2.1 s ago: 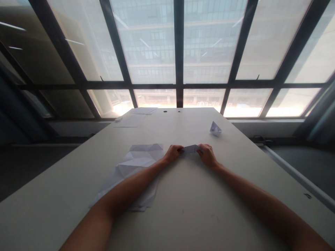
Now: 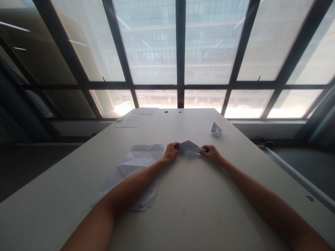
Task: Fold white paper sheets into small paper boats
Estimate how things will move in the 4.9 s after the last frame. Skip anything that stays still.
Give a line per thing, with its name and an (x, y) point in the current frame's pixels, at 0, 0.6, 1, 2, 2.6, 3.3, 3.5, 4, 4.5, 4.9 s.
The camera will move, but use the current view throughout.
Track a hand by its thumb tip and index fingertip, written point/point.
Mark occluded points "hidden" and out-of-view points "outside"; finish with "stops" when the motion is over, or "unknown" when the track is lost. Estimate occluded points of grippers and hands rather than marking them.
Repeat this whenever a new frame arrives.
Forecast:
left hand: (179, 147)/(183, 146) (179, 147)/(183, 146) (180, 148)/(183, 146) (181, 148)/(184, 145) (179, 148)/(183, 145) (180, 147)/(184, 145) (180, 147)/(184, 144) (180, 147)/(184, 143) (181, 151)/(188, 149) (185, 154)/(187, 155)
right hand: (201, 153)/(200, 152) (204, 144)/(201, 148) (201, 150)/(201, 150) (201, 150)/(202, 149) (204, 152)/(199, 148) (203, 146)/(205, 145) (203, 146)/(202, 147) (202, 147)/(202, 151) (204, 149)/(204, 150) (195, 155)/(196, 153)

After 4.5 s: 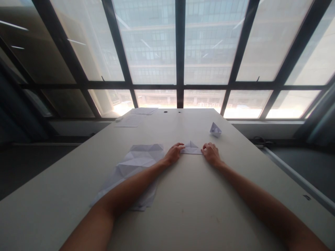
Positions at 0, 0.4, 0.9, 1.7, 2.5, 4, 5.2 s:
left hand: (180, 151)/(187, 149) (185, 154)/(186, 155) (186, 157)/(191, 150) (189, 157)/(192, 150) (188, 156)/(194, 153) (186, 154)/(187, 150) (183, 149)/(185, 147)
right hand: (203, 149)/(203, 150) (194, 155)/(195, 153) (194, 155)/(197, 148) (192, 158)/(192, 150) (192, 155)/(194, 148) (194, 155)/(195, 153) (197, 152)/(197, 144)

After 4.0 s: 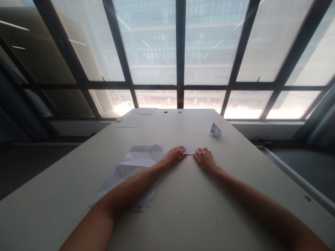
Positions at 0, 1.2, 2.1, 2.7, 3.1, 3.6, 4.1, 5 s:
white paper being folded into a boat: (191, 151) (191, 150) (188, 156) (189, 157) (188, 158) (189, 158) (187, 160) (190, 160)
left hand: (186, 155)/(187, 150) (182, 150)/(185, 148) (181, 152)/(187, 149) (185, 158)/(192, 150) (190, 160)/(192, 150) (190, 158)/(191, 149) (186, 156)/(189, 148) (190, 158)/(193, 152)
right hand: (194, 156)/(195, 153) (197, 153)/(196, 144) (197, 153)/(191, 151) (195, 159)/(188, 150) (190, 159)/(187, 150) (190, 160)/(187, 151) (190, 162)/(183, 156) (193, 157)/(189, 150)

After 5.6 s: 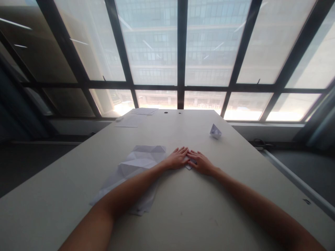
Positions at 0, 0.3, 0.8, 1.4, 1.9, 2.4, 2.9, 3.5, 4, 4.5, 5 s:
white paper being folded into a boat: (188, 162) (189, 162) (192, 159) (193, 156) (191, 159) (191, 156) (190, 156) (189, 158) (191, 159) (191, 157) (189, 156)
left hand: (190, 160)/(190, 150) (188, 158)/(191, 150) (190, 161)/(192, 159) (189, 159)/(193, 158) (187, 152)/(190, 151) (184, 151)/(186, 147) (183, 152)/(186, 146) (188, 158)/(192, 151) (190, 162)/(190, 151) (191, 161)/(193, 151) (189, 159)/(187, 149)
right hand: (188, 162)/(185, 153) (191, 159)/(186, 152) (198, 156)/(194, 154) (197, 151)/(194, 153) (193, 154)/(191, 155) (196, 153)/(195, 147) (197, 154)/(194, 148) (188, 161)/(186, 152) (193, 157)/(195, 150) (190, 159)/(189, 150) (191, 160)/(189, 151)

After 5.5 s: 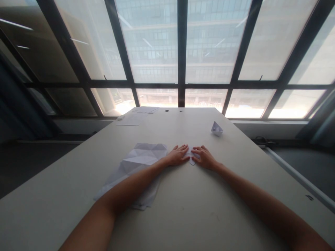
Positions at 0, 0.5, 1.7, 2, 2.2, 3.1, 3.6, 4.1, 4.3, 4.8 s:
left hand: (190, 158)/(190, 148) (192, 163)/(191, 147) (183, 152)/(192, 147) (187, 157)/(191, 148) (191, 158)/(194, 149) stops
right hand: (193, 158)/(191, 152) (193, 163)/(190, 150) (198, 152)/(190, 147) (196, 158)/(190, 150) (194, 156)/(191, 148) (188, 160)/(189, 150) (194, 156)/(198, 149) (190, 157)/(190, 148) stops

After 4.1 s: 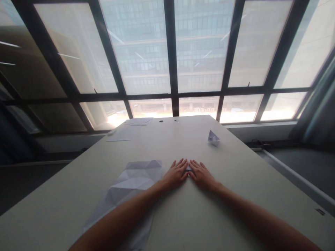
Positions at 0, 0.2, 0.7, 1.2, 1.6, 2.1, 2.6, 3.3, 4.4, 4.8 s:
left hand: (188, 173)/(189, 162) (189, 174)/(191, 163) (189, 174)/(189, 163) (189, 172)/(190, 164) (188, 170)/(191, 164) (189, 171)/(188, 171) (189, 169)/(188, 170) (184, 165)/(189, 162) (192, 174)/(194, 163) (194, 177)/(193, 163)
right hand: (189, 173)/(188, 162) (190, 173)/(188, 163) (189, 174)/(187, 164) (190, 172)/(190, 163) (191, 173)/(188, 163) (192, 172)/(187, 166) (195, 170)/(190, 164) (194, 167)/(188, 162) (191, 173)/(189, 161) (192, 170)/(191, 161)

